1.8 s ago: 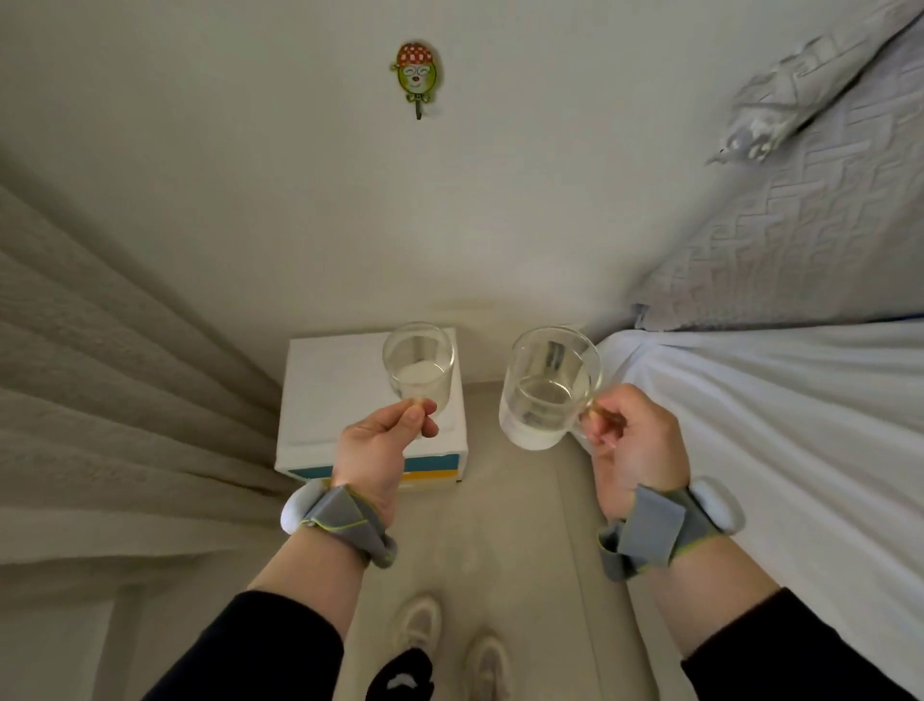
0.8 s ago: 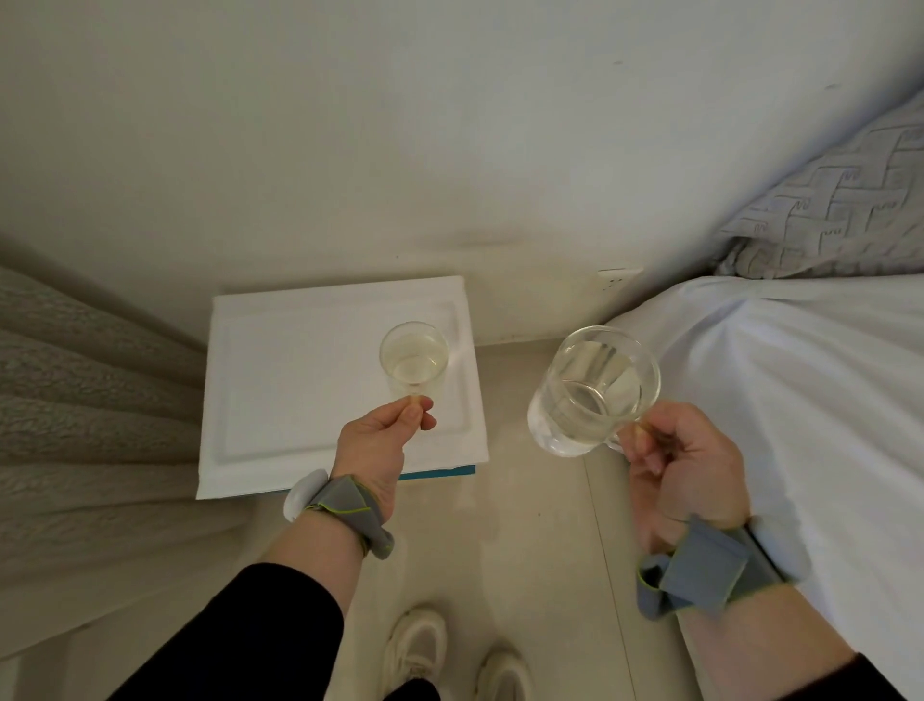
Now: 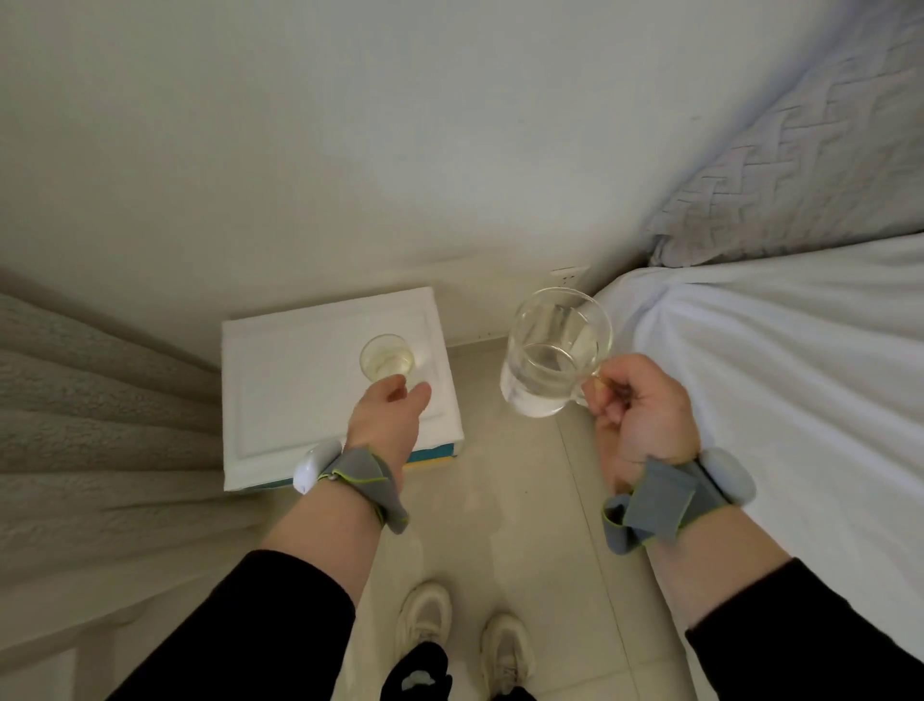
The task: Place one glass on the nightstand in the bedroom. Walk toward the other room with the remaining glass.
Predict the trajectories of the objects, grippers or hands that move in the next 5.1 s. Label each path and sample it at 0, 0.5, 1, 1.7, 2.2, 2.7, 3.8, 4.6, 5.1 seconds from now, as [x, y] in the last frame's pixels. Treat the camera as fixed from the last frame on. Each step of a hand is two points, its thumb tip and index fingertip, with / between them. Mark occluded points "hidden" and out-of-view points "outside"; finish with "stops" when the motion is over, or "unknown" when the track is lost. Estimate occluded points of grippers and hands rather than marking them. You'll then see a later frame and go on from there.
clear glass mug: [554, 351] outside hidden hidden hidden hidden hidden hidden hidden
left hand: [422, 380]/[402, 371] [775, 389]/[798, 424] unknown
right hand: [597, 378]/[594, 400] outside unknown

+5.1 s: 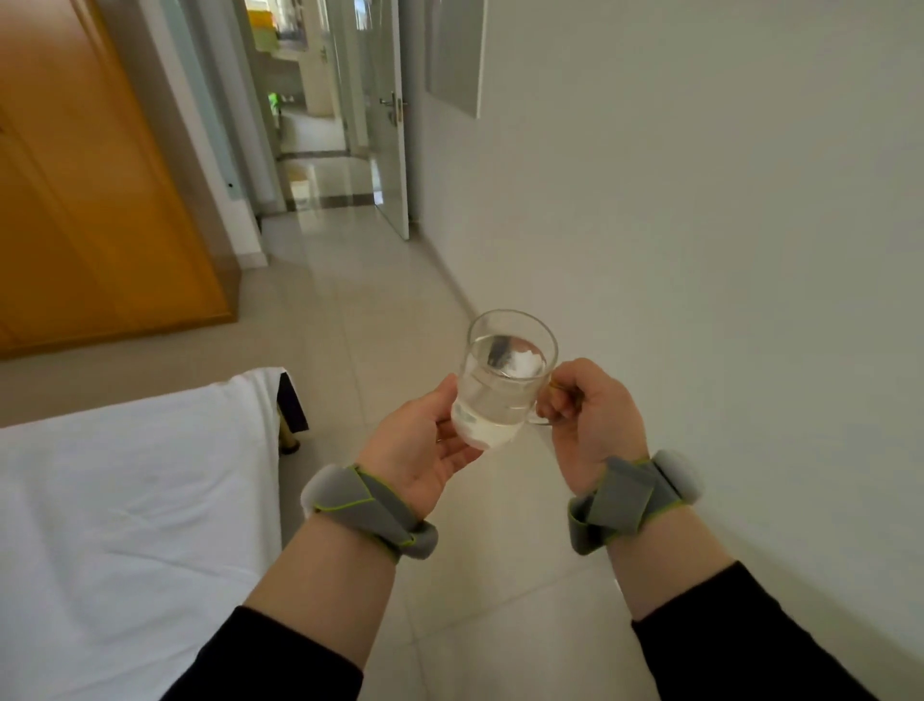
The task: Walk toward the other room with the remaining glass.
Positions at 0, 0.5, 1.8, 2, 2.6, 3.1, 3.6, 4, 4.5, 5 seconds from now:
clear glass mug: [502, 377] [458, 233] [368, 115] [361, 109] [338, 91] [339, 78] [328, 70] [325, 65] [327, 59] [317, 54]
left hand: [455, 380]/[480, 398] [430, 239]/[448, 254] [354, 117]/[364, 129] [348, 111]/[358, 123] [326, 92]/[334, 101] [329, 80]/[336, 88] [319, 72]/[326, 79] [317, 67]/[322, 72] [319, 60]/[324, 67] [310, 55]/[315, 61]
right hand: [552, 378]/[568, 406] [486, 225]/[496, 233] [381, 109]/[386, 109] [374, 102]/[378, 104] [349, 88]/[351, 85] [349, 75]/[352, 72] [337, 67]/[339, 67] [333, 63]/[334, 64] [334, 57]/[335, 58] [323, 51]/[323, 53]

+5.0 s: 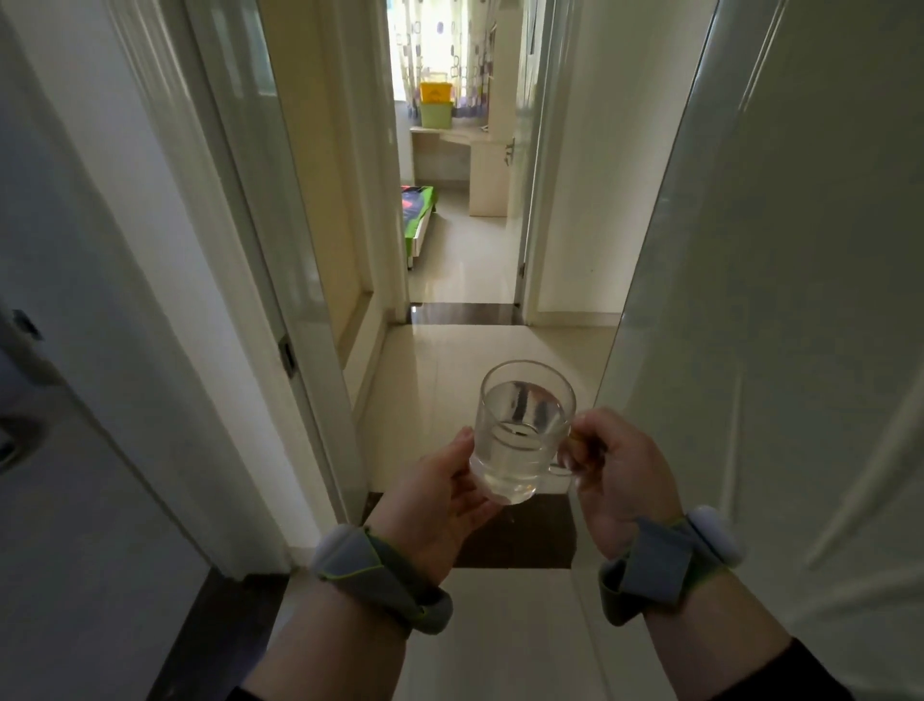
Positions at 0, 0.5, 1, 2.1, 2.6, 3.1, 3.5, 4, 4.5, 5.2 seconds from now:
clear glass mug: [520, 431] [509, 296] [503, 232] [490, 164] [475, 149] [478, 137] [474, 132] [465, 126] [467, 120] [459, 115]
left hand: [475, 435]/[496, 450] [481, 299]/[495, 312] [482, 236]/[492, 248] [477, 169]/[483, 178] [464, 153]/[468, 160] [468, 142]/[472, 146] [465, 136]/[469, 140] [457, 129]/[461, 132] [460, 122]/[464, 127] [453, 117]/[456, 120]
right hand: [574, 426]/[575, 462] [540, 288]/[546, 301] [526, 224]/[520, 229] [504, 162]/[508, 158] [487, 145]/[486, 145] [487, 135]/[488, 135] [482, 129]/[485, 129] [472, 124]/[474, 124] [474, 118]/[475, 118] [465, 113]/[466, 113]

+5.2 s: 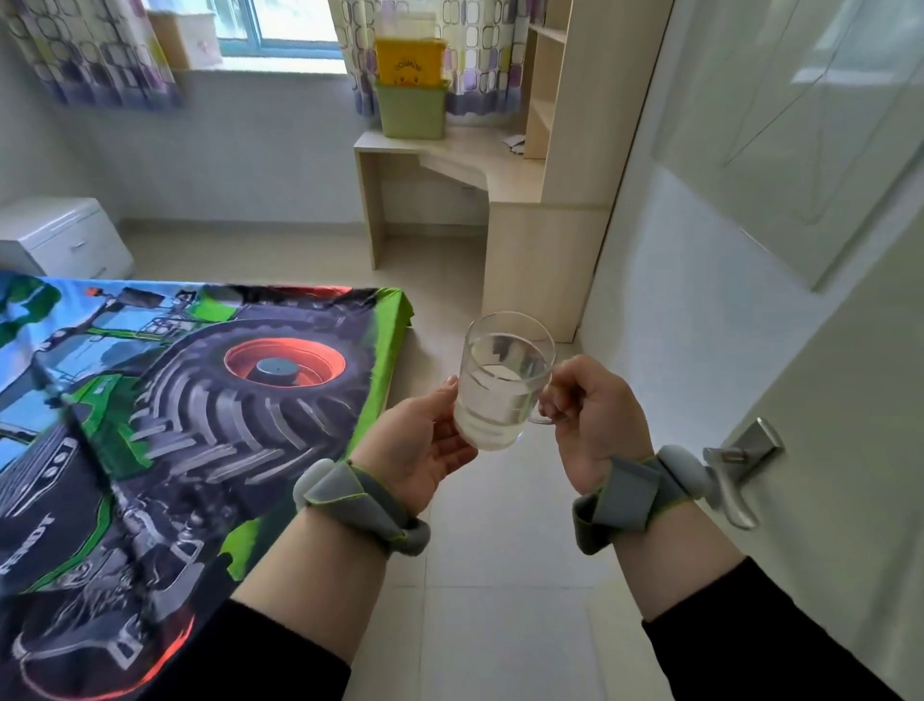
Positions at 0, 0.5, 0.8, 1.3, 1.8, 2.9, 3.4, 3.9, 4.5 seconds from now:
clear glass mug: [502, 379] [503, 236] [487, 198] [451, 146] [445, 118] [393, 87] [365, 77] [312, 72] [253, 67]
left hand: [458, 380]/[479, 399] [476, 242]/[489, 255] [464, 205]/[476, 215] [433, 151]/[442, 161] [431, 122]/[439, 130] [383, 91]/[391, 96] [357, 82]/[363, 86] [303, 78]/[309, 81] [246, 72]/[252, 75]
right hand: [551, 376]/[567, 406] [534, 231]/[541, 242] [511, 193]/[516, 200] [468, 143]/[471, 147] [460, 113]/[461, 116] [404, 84]/[405, 85] [375, 73]/[377, 74] [321, 68]/[324, 67] [260, 63]/[265, 62]

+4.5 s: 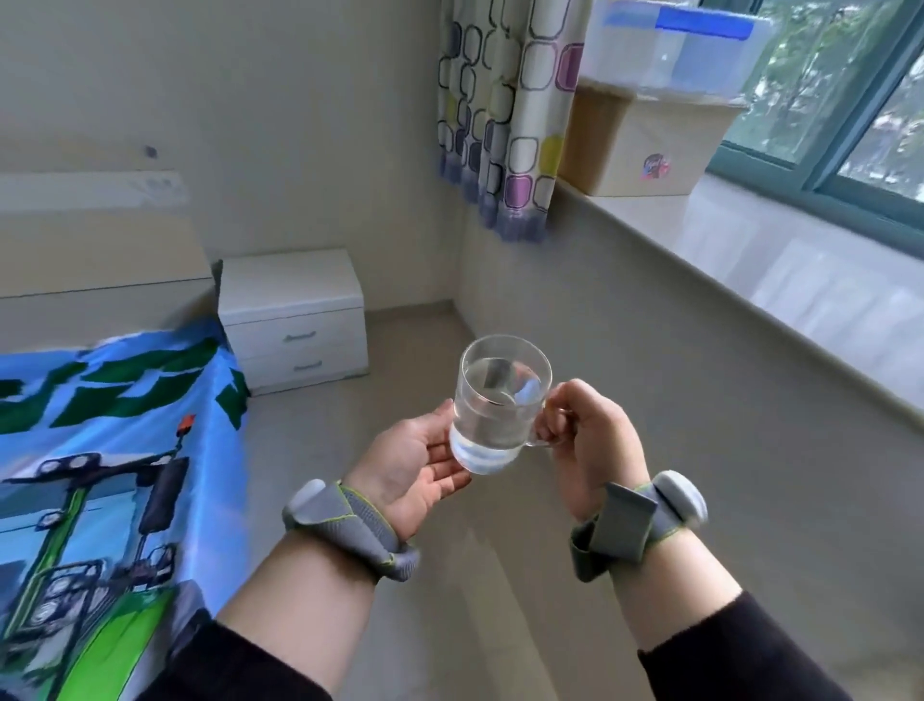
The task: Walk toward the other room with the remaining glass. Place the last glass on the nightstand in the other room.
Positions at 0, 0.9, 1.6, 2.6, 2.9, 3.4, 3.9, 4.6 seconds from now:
clear glass mug: [498, 403] [359, 209] [306, 160] [267, 189] [268, 216] [267, 250] [267, 261] [266, 267]
left hand: [458, 404]/[476, 423] [339, 217]/[351, 227] [290, 169]/[301, 180] [258, 198]/[262, 202] [258, 225]/[261, 228] [259, 259]/[262, 265] [261, 270]/[262, 271] [259, 275]/[260, 279]
right hand: [546, 407]/[564, 427] [385, 204]/[389, 210] [325, 152]/[325, 157] [278, 185]/[281, 186] [278, 212]/[281, 212] [276, 247]/[280, 247] [277, 262]/[281, 261] [276, 269]/[278, 268]

